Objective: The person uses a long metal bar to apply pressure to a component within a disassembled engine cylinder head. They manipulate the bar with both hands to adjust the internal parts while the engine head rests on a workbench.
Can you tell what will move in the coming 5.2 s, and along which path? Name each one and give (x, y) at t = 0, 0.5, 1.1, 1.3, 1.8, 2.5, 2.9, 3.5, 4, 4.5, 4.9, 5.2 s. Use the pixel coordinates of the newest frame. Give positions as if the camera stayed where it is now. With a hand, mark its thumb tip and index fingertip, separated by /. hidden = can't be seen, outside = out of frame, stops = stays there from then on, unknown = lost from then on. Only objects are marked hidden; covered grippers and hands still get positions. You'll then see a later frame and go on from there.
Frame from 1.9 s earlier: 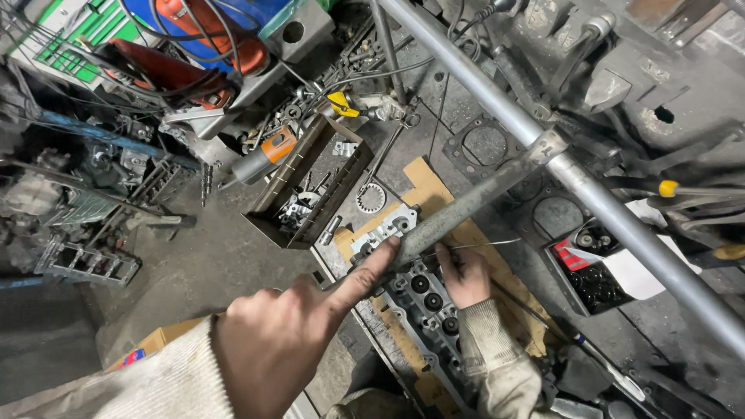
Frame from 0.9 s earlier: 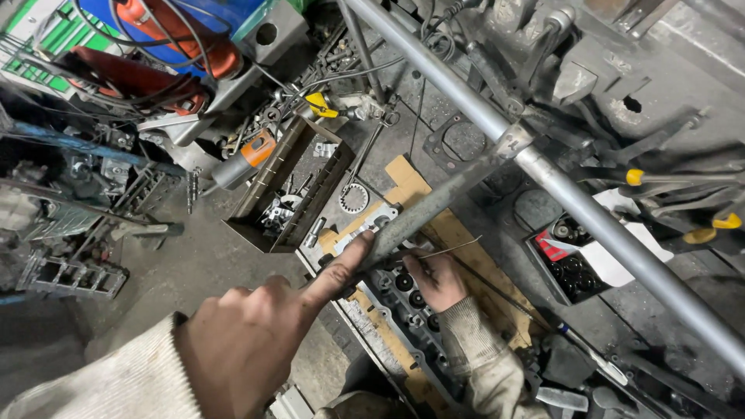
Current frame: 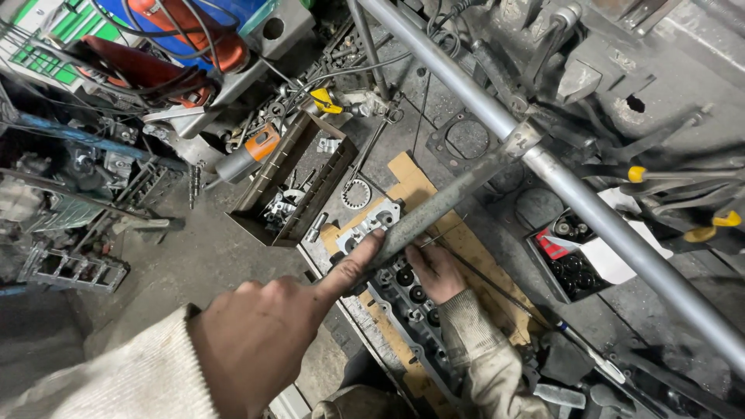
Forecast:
thin bent wire pick: (433, 240) (437, 246) (447, 242) (443, 246) (446, 258) (478, 243) (444, 234) (420, 245) (417, 255) stops
left hand: (276, 303)/(360, 251) (278, 311)/(364, 252) (285, 298)/(361, 248) (289, 299)/(363, 250) (287, 300)/(362, 250) (286, 292)/(358, 247) (284, 300)/(357, 246) (303, 285)/(367, 225) stops
right hand: (413, 248)/(404, 243) (413, 251)/(405, 241) (415, 251)/(411, 243) (411, 255)/(408, 248) (409, 255)/(407, 245) (444, 241)/(433, 248) (410, 243)/(412, 248) (405, 246)/(406, 240) (404, 253)/(403, 247) stops

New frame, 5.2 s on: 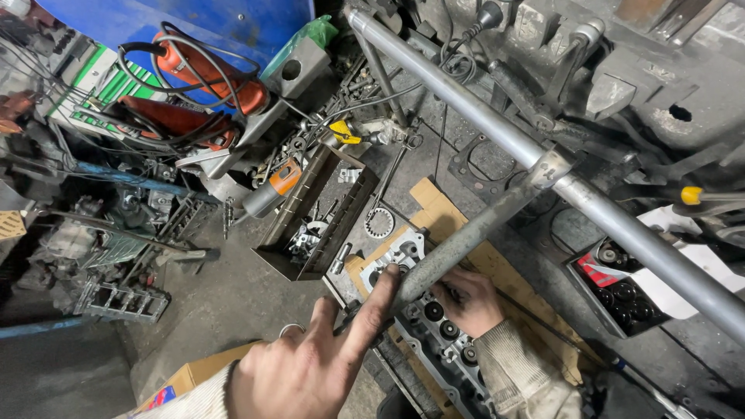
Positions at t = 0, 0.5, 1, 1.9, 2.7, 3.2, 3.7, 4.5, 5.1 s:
long metal lever bar: (452, 251) (456, 260) (459, 255) (466, 264) (473, 248) (459, 259) (457, 255) stops
left hand: (333, 331)/(392, 265) (344, 353)/(388, 291) (350, 340)/(391, 282) (349, 350)/(388, 295) (346, 342)/(399, 286) (346, 355)/(389, 295) (332, 354)/(387, 287) (333, 351)/(386, 289) (330, 346)/(388, 281)

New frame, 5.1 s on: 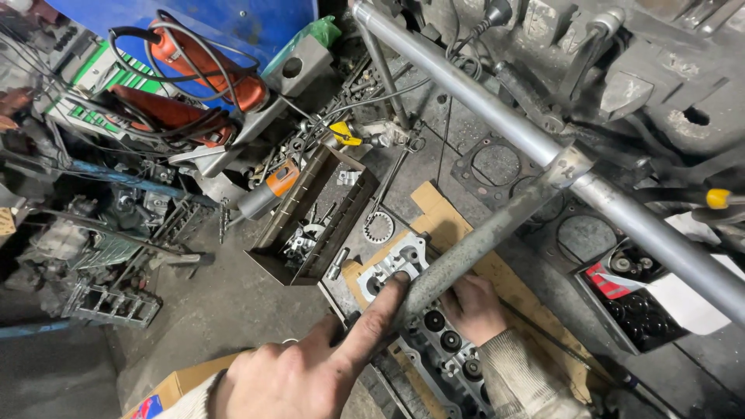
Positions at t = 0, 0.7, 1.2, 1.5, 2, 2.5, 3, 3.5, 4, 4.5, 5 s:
long metal lever bar: (459, 258) (462, 258) (454, 246) (454, 246) (451, 254) (448, 223) (456, 253) (446, 271) (442, 241) (439, 241) (425, 232)
thin bent wire pick: hidden hidden hidden hidden hidden hidden hidden hidden (536, 295) (535, 219) (517, 215)
left hand: (327, 351)/(389, 284) (333, 348)/(392, 279) (338, 333)/(393, 260) (338, 337)/(387, 267) (340, 333)/(370, 274) (335, 321)/(358, 261) (350, 329)/(365, 273) (334, 356)/(356, 291) (362, 338)/(372, 261) (376, 304)/(377, 244) (326, 316)/(360, 248)
right hand: (441, 291)/(441, 284) (436, 295)/(433, 284) (432, 288)/(432, 279) (432, 284)/(431, 275) (437, 290)/(442, 290) (433, 274)/(438, 269) (434, 293)/(437, 288) (437, 297)/(437, 289) (482, 295)/(472, 293) (474, 248)/(532, 177) (471, 219)/(525, 158)

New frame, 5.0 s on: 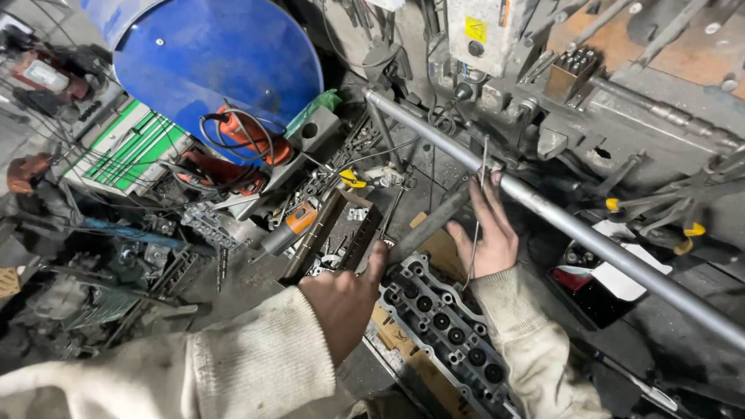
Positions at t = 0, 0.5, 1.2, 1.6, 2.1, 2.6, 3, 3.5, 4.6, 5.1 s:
long metal lever bar: (421, 232) (419, 234) (421, 239) (410, 243) (418, 255) (419, 264) (419, 260) (417, 263) (408, 255) (411, 261)
thin bent wire pick: (478, 215) (443, 295) (449, 313) (441, 283) (468, 268) (465, 279) (454, 286) (455, 289) (442, 287) (451, 286)
left hand: (361, 294)/(380, 246) (363, 295)/(377, 249) (364, 302)/(378, 256) (329, 309)/(363, 260) (325, 358)/(338, 311) (326, 346)/(342, 322) (328, 346)/(345, 315) (327, 334)/(339, 303) (340, 322)/(341, 301) (350, 316)/(330, 307)
right hand: (451, 223)/(477, 179) (422, 290)/(418, 271) (425, 296)/(423, 280) (432, 289)/(428, 275) (438, 279)/(437, 280) (435, 291)/(431, 285) (433, 298)/(426, 290) (433, 301)/(427, 291) (427, 291)/(425, 290) (432, 292)/(427, 290)

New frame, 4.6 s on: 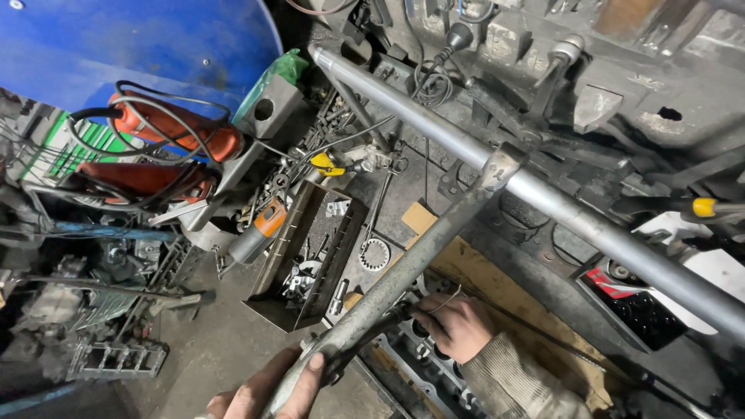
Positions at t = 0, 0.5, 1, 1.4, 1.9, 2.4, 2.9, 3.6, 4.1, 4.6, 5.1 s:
thin bent wire pick: (439, 306) (451, 303) (451, 303) (452, 305) (448, 305) (460, 304) (456, 312) (456, 322) (462, 319) (457, 316) (444, 330)
left hand: (305, 381)/(306, 353) (320, 368)/(296, 353) (316, 374)/(298, 351) (308, 384)/(311, 354) (312, 386)/(316, 354) (306, 389)/(315, 353) (301, 394)/(319, 356) (300, 401)/(319, 356) (309, 405)/(318, 361) stops

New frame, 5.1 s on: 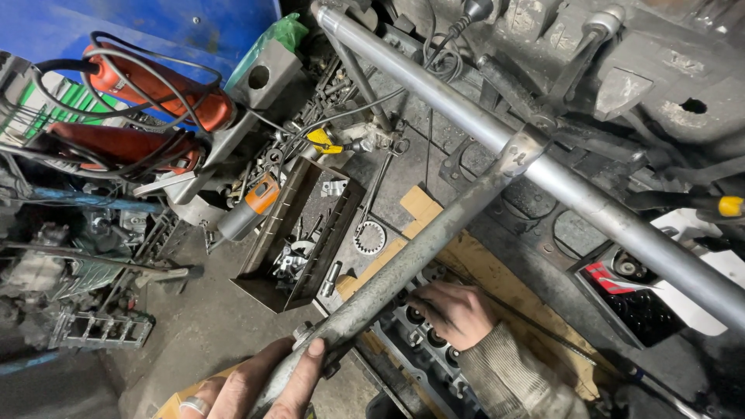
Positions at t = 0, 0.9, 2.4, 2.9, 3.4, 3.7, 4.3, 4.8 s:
long metal lever bar: (399, 271) (400, 270) hidden (389, 293) (405, 281) (417, 272) (412, 264) (425, 278)
thin bent wire pick: (440, 313) (444, 314) (446, 305) (442, 315) (453, 311) (451, 304) (464, 296) (470, 320)
right hand: (416, 304)/(413, 298) (415, 303)/(415, 300) (416, 299)/(413, 294) (413, 310)/(412, 303) (420, 306)/(421, 299) (424, 307)/(418, 298) (427, 299)/(426, 290) (432, 303)/(426, 295)

